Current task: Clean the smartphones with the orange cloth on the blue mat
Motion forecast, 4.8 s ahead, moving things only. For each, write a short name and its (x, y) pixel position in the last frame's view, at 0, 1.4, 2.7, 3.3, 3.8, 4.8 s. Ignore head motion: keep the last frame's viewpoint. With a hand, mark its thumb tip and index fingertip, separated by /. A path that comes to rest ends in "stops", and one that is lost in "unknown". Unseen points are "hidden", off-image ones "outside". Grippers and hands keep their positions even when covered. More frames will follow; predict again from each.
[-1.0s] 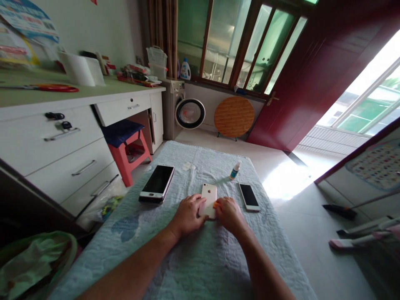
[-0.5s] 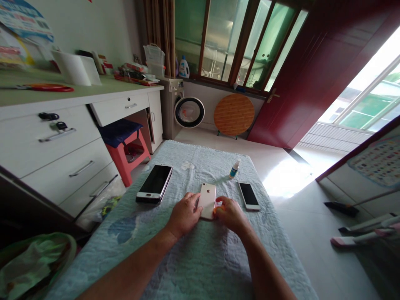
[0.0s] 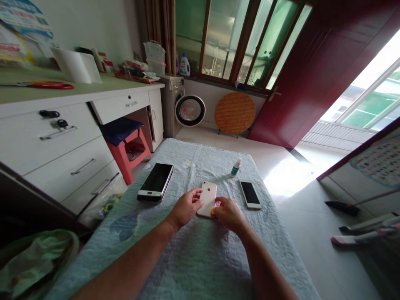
white and gold smartphone: (207, 200) (218, 198) (210, 204) stops
orange cloth: (213, 212) hidden (215, 205) (213, 200) (215, 195) (216, 204)
left hand: (203, 202)/(205, 192) (216, 216)/(221, 202) (215, 224)/(213, 199) stops
right hand: (216, 212)/(211, 208) (223, 198)/(222, 201) (213, 199)/(212, 199) (214, 199)/(215, 197) (218, 197)/(217, 201) (218, 196)/(215, 194)

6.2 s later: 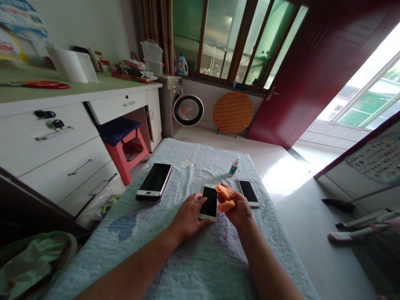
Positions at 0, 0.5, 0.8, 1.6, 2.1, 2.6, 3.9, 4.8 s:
orange cloth: (225, 198) (225, 195) (221, 202) (226, 200) (219, 199) (222, 196) (208, 197) (213, 188)
right hand: (227, 195)/(224, 186) (229, 196)/(224, 186) (224, 193)/(220, 190) (226, 194)/(225, 187) (221, 195)/(221, 190) (226, 188)/(223, 184) (210, 204)/(203, 205) (218, 194)/(212, 192)

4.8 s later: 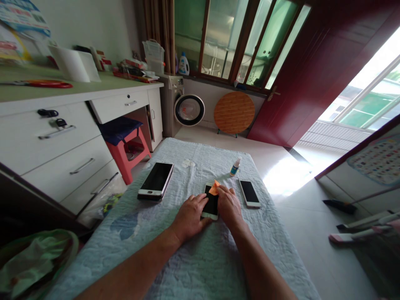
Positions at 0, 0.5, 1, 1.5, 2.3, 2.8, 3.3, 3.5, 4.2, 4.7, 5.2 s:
orange cloth: (214, 188) (205, 188) (214, 187) (210, 189) (219, 197) (223, 200) (224, 191) (221, 188) (211, 210) (217, 188) (217, 200)
right hand: (219, 194)/(213, 192) (210, 195)/(203, 193) (220, 194)/(213, 194) (215, 194)/(208, 192) (221, 194)/(219, 187) (224, 193)/(218, 189) (226, 191)/(221, 189) (223, 193)/(216, 192) (213, 215)/(208, 218) (216, 189)/(213, 193) (220, 201)/(213, 204)

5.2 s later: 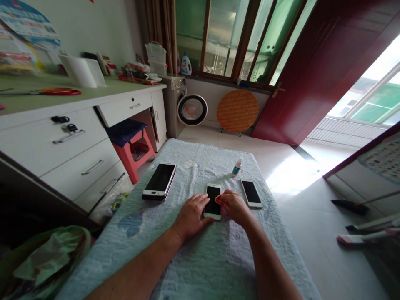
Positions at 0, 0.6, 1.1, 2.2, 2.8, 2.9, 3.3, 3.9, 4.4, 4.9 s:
orange cloth: (218, 200) (218, 202) (219, 185) (209, 179) (219, 181) (221, 183) (222, 202) (223, 191) (209, 180) (203, 192)
left hand: (216, 220)/(212, 200) (217, 220)/(212, 200) (215, 219)/(213, 201) (214, 219)/(212, 201) (215, 219)/(211, 200) (216, 219)/(212, 200) (214, 218)/(211, 200) (214, 219)/(210, 200) (212, 216)/(212, 201) (210, 216)/(205, 191)
right hand: (221, 201)/(215, 204) (221, 204)/(216, 208) (219, 186)/(217, 191) (212, 182)/(209, 183) (222, 184)/(219, 186) (224, 186)/(221, 189) (225, 203)/(223, 210) (224, 193)/(222, 199) (212, 182)/(210, 184) (202, 192)/(201, 196)

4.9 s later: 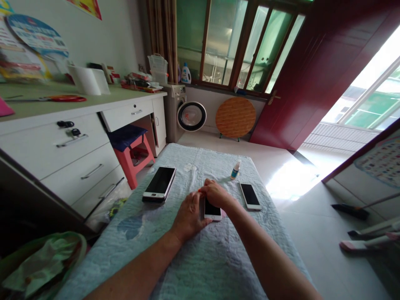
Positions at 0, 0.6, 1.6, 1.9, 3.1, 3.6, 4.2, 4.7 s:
orange cloth: (202, 195) (202, 200) (204, 202) (203, 191) (223, 200) (218, 205) (203, 211) (212, 210)
left hand: (210, 218)/(205, 194) (209, 218)/(201, 186) (210, 216)/(201, 188) (212, 218)/(210, 201) (213, 218)/(213, 206) (213, 216)/(212, 202) (202, 208)/(211, 204) (201, 214)/(211, 204)
right hand: (202, 194)/(201, 198) (202, 203)/(200, 206) (206, 207)/(202, 208) (204, 192)/(202, 195) (224, 200)/(223, 208) (221, 210)/(220, 217) (207, 213)/(200, 215) (215, 212)/(210, 215)

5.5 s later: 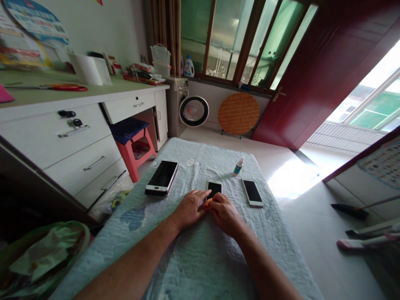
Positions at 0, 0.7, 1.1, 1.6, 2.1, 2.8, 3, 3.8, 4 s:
orange cloth: (208, 203) (212, 200) (219, 188) (209, 180) (219, 180) (218, 181) (212, 182) (215, 206) (217, 206)
left hand: (210, 209)/(213, 192) (209, 211)/(213, 193) (208, 212)/(213, 202) (212, 212)/(214, 203) (209, 212)/(214, 203) (209, 211)/(214, 203) (210, 211)/(214, 204) (208, 211)/(213, 199) (206, 206)/(212, 199)
right hand: (211, 207)/(204, 208) (219, 203)/(209, 202) (220, 190)/(216, 191) (212, 182)/(207, 182) (220, 181)/(217, 184) (220, 182)/(215, 183) (217, 184)/(210, 183) (216, 207)/(213, 214) (219, 207)/(216, 215)

